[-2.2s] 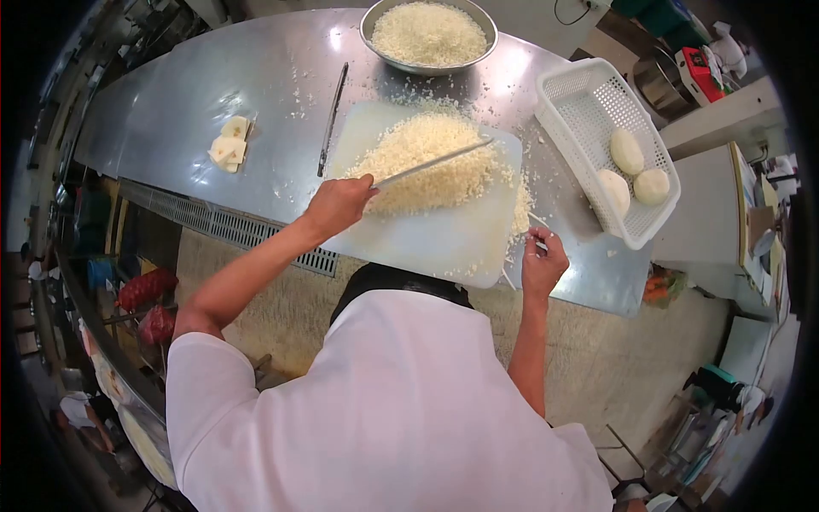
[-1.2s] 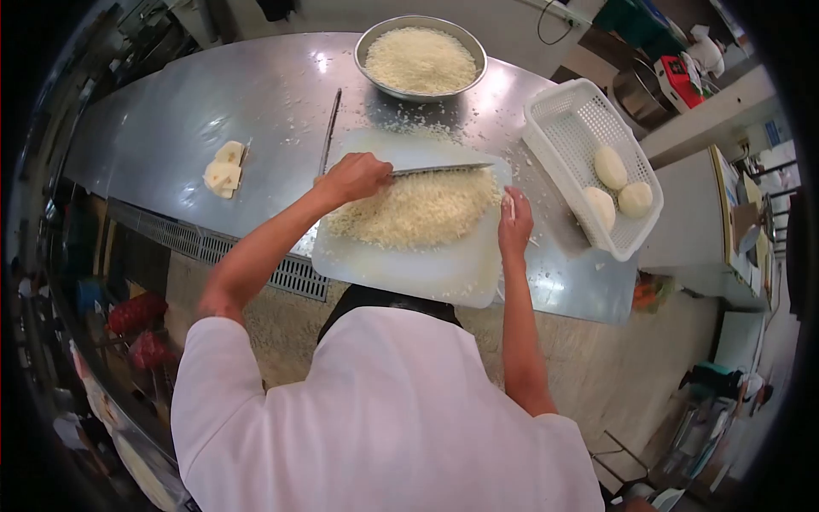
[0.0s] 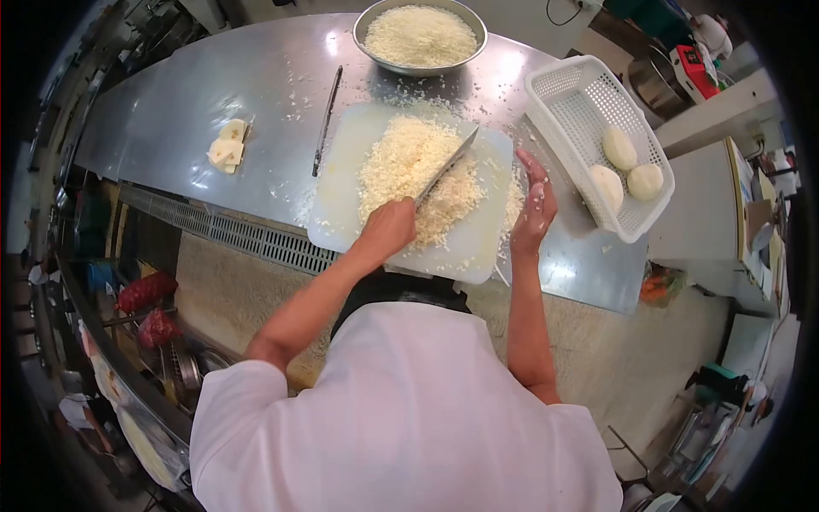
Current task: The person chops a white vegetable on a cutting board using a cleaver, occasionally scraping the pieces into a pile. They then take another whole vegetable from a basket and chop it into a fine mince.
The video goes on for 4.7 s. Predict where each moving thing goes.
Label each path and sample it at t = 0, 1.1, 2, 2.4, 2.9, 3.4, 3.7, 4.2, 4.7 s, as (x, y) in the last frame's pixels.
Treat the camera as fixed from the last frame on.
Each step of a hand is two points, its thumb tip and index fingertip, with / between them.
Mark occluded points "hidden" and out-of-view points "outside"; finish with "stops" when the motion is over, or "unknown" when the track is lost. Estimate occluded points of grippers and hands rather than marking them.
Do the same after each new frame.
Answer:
steel cleaver with wooden handle: (444, 170) (384, 123) (367, 164) (438, 232) (413, 171) (399, 141) (379, 128) (380, 143) (349, 171)
left hand: (413, 204)/(404, 209) (343, 156)/(339, 153) (353, 218)/(347, 217) (381, 257)/(371, 255) (363, 197)/(353, 197) (352, 185)/(344, 185) (335, 159)/(328, 159) (333, 175)/(328, 177) (342, 213)/(334, 220)
right hand: (541, 179)/(525, 152) (525, 222)/(523, 201) (479, 188)/(470, 171) (556, 207)/(548, 182) (570, 240)/(565, 219) (518, 188)/(511, 171) (462, 150)/(470, 134) (466, 134)/(457, 128) (436, 144)/(423, 137)

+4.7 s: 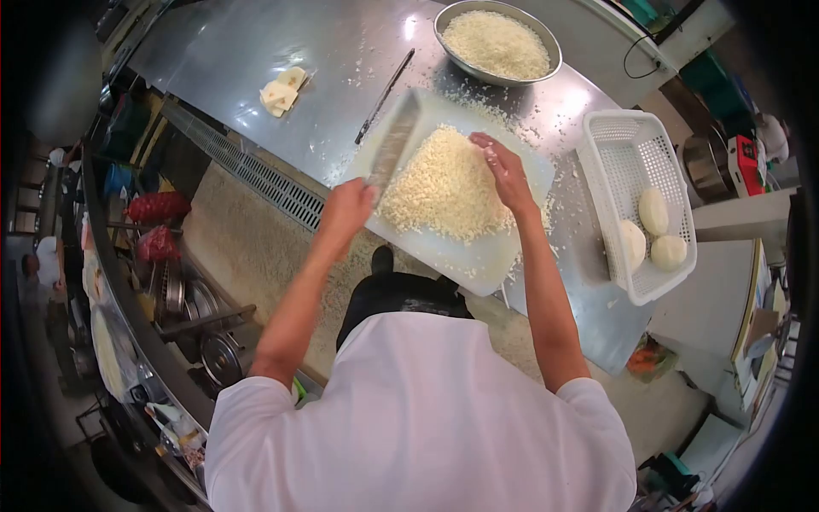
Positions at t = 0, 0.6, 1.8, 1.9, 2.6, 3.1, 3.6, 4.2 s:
steel cleaver with wooden handle: (393, 147) (427, 168) (460, 80) (453, 94) (424, 95) (369, 137) (447, 169) (465, 11)
pile of minced white vegetable: (447, 187) (455, 175) (475, 176) (474, 177) (447, 186) (451, 183) (462, 174) (483, 12)
left hand: (373, 184)/(363, 189) (427, 212)/(427, 217) (402, 74)/(397, 74) (405, 89)/(403, 88) (377, 118)/(372, 120) (348, 171)/(344, 178) (425, 208)/(422, 213) (463, 27)/(464, 35)
right hand: (484, 147)/(473, 137) (476, 151)/(470, 137) (497, 228)/(515, 216) (485, 223)/(507, 214) (497, 171)/(503, 161) (503, 196)/(503, 179) (495, 182)/(496, 165) (520, 5)/(519, 1)

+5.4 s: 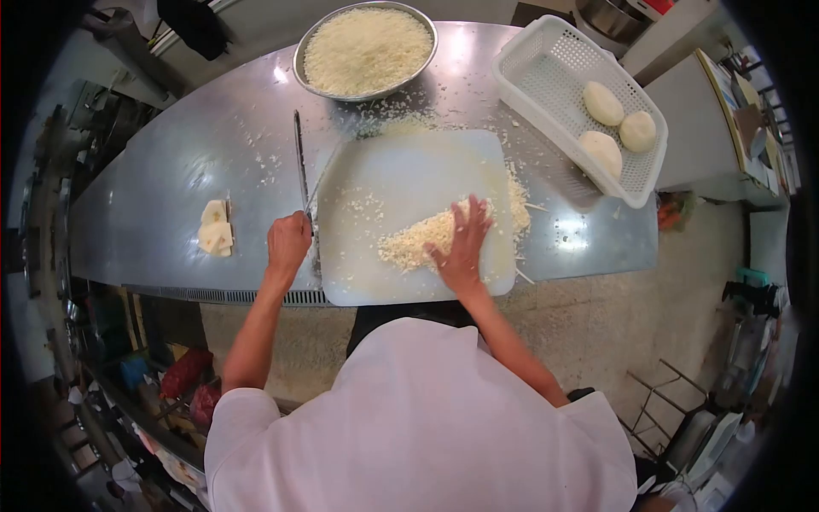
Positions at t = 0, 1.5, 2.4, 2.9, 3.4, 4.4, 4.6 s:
steel cleaver with wooden handle: (324, 173) (438, 206) (349, 146) (457, 234) (403, 218) (320, 227) (367, 241)
pile of minced white vegetable: (426, 238) (446, 225) (364, 58) stops
left hand: (310, 220)/(308, 223) (428, 264)/(429, 267) (315, 193)/(308, 196) (401, 248)/(400, 247) (369, 271)/(367, 273) (291, 283)/(287, 277) (358, 303)/(352, 290)
right hand: (428, 236)/(459, 200) (443, 222)/(448, 195) (440, 198)/(452, 166) (443, 273)/(481, 238) (436, 255)/(444, 230) (431, 235)/(444, 195) (418, 281)/(436, 230)

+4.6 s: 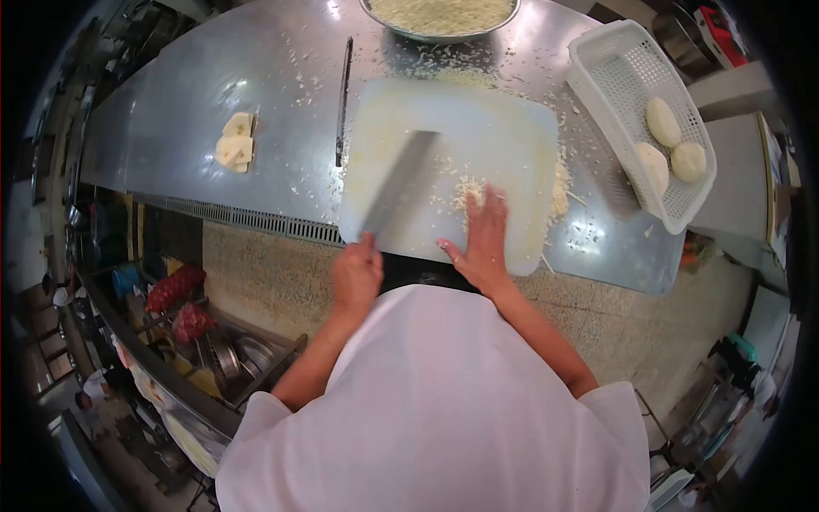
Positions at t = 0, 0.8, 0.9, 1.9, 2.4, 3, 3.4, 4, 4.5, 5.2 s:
steel cleaver with wooden handle: (399, 183) (428, 167) (368, 157) (394, 52) (343, 140) (364, 127) (435, 208) (402, 347) (350, 296) (334, 148)
left hand: (374, 247)/(370, 232) (391, 217)/(381, 225) (358, 210)/(351, 219) (359, 114)/(367, 151) (321, 192)/(322, 209) (335, 172)/(329, 180) (367, 242)/(356, 236) (329, 328)/(319, 308) (287, 267)/(283, 249) (292, 176)/(286, 179)
right hand: (443, 239)/(476, 190) (509, 205)/(525, 178) (501, 208)/(519, 182) outside outside (504, 171)/(502, 166) (537, 306)/(539, 281) outside (283, 470)/(299, 452) (406, 283)/(408, 267)

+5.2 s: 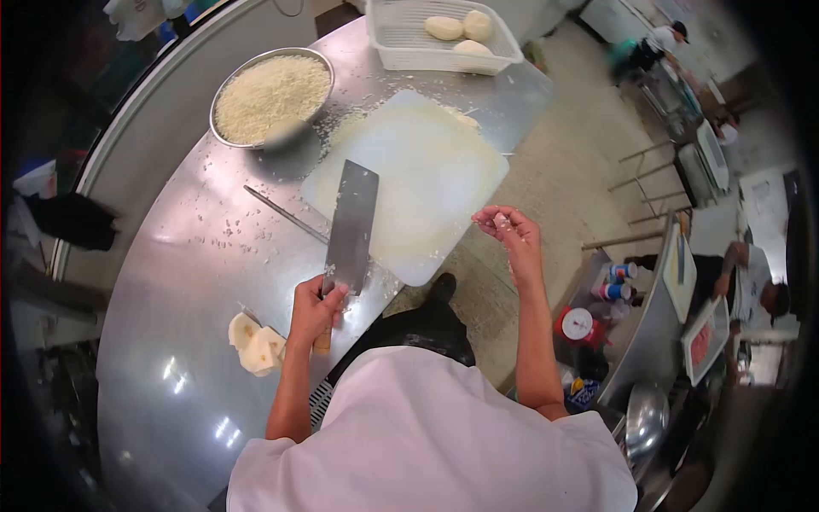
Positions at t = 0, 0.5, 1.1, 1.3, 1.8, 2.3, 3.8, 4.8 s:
steel cleaver with wooden handle: (351, 230) (382, 200) (398, 195) (427, 161) (500, 119) (473, 102) (422, 167) (441, 114)
small round white vegetable piece: hidden (468, 123) (468, 123) (468, 123) (468, 123) (463, 118) (452, 157) (450, 150)
left hand: (346, 283)/(343, 292) (406, 239)/(403, 246) (458, 238)/(417, 223) (483, 221)/(445, 198) (539, 153)/(513, 136) (517, 132)/(488, 122) (466, 206)/(447, 200) (465, 154)/(458, 159)
right hand: (498, 212)/(486, 208) (512, 143)/(505, 138) (458, 115)/(456, 110) (474, 98)/(466, 98) (489, 103)/(481, 95) (447, 94)/(432, 89) (476, 146)/(465, 146) (458, 151)/(449, 150)

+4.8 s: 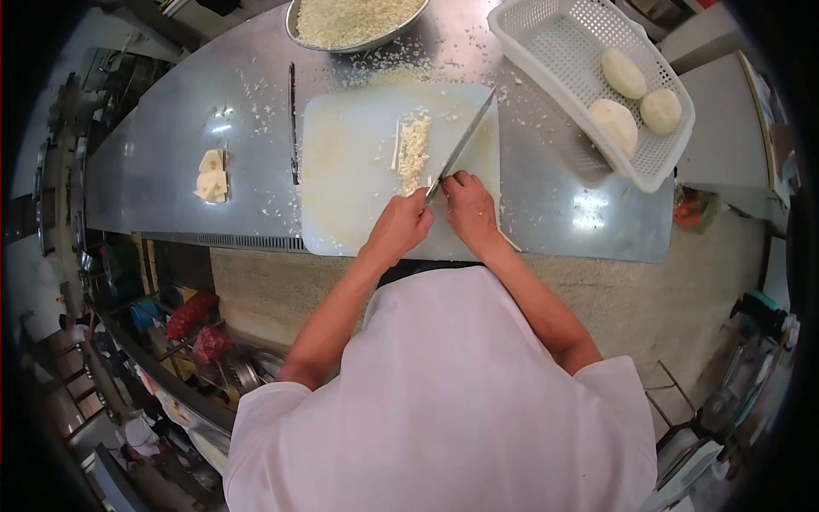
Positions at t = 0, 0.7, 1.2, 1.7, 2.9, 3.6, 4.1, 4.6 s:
steel cleaver with wooden handle: (462, 143) (463, 142) (464, 143) (385, 120) (306, 137) (342, 166) (351, 203) (348, 207)
left hand: (431, 204)/(424, 201) (435, 204)/(429, 202) (437, 205)/(433, 205) (379, 189)/(381, 189) (305, 185)/(302, 172) (326, 229)/(324, 209) (346, 262)/(332, 239) (345, 268)/(333, 244)
right hand: (454, 193)/(446, 183) (458, 194)/(452, 186) (461, 199)/(456, 192) (441, 205)/(445, 187) (434, 120)/(429, 103) (447, 178)/(436, 167) (420, 65)/(438, 53) (367, 72)/(374, 57)

